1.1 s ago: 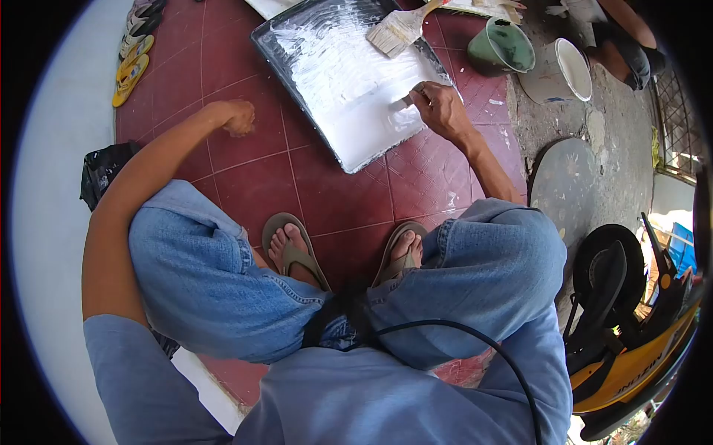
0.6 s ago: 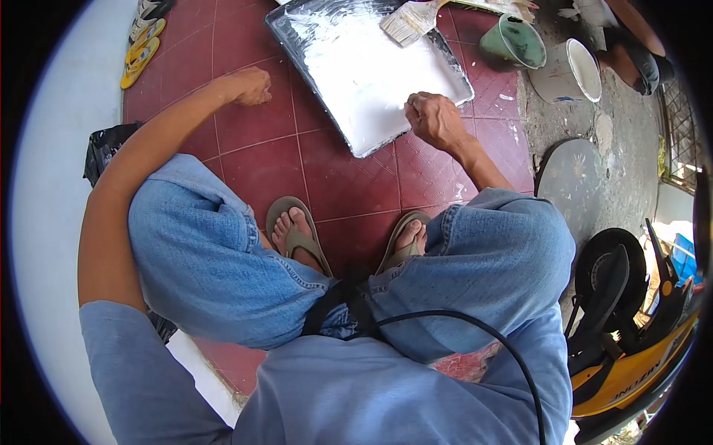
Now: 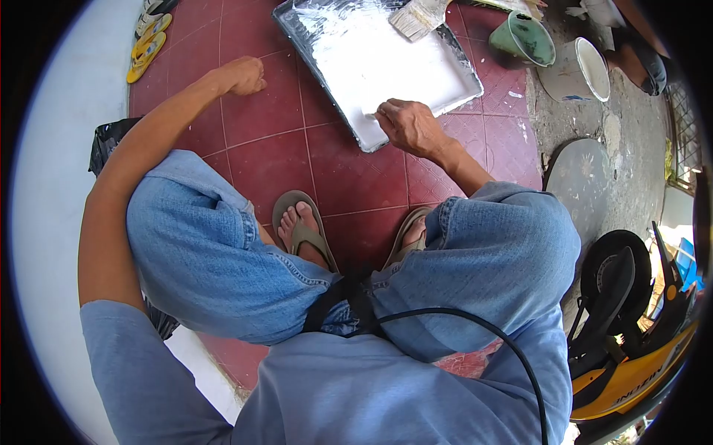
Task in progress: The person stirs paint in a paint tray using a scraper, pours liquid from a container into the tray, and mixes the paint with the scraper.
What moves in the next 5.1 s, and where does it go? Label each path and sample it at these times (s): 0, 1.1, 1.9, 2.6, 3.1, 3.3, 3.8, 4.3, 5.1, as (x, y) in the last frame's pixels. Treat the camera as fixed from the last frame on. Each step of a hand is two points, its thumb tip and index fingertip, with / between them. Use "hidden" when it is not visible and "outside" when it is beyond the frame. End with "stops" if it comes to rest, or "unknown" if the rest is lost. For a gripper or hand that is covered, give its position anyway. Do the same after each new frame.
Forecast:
small paint-covered scraper: (373, 116) (395, 119) (424, 92) (396, 102) (379, 132) (363, 120) (386, 120) (435, 97) (444, 87)
right hand: (380, 116)/(385, 118) (403, 115)/(407, 116) (429, 96)/(433, 101) (403, 109)/(407, 107) (385, 130)/(391, 128) (374, 125)/(380, 124) (398, 117)/(403, 118) (444, 91)/(449, 97) (454, 89)/(459, 92)

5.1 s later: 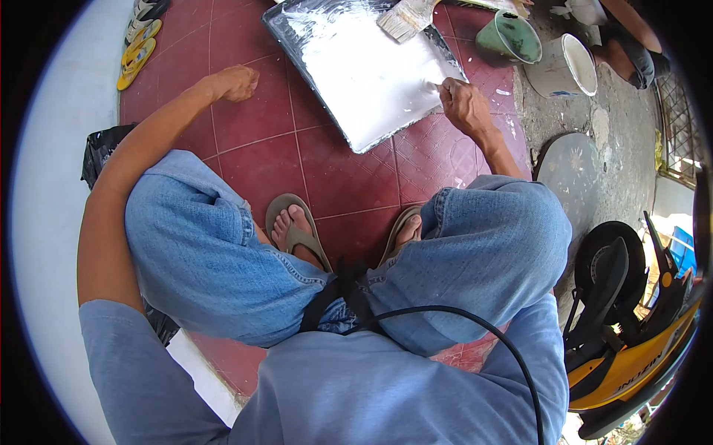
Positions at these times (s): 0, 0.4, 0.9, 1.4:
small paint-covered scraper: (432, 87) (422, 88) (417, 89) (368, 111)
right hand: (442, 89)/(446, 92) (435, 83)/(437, 84) (426, 85)/(432, 90) (375, 120)/(380, 117)

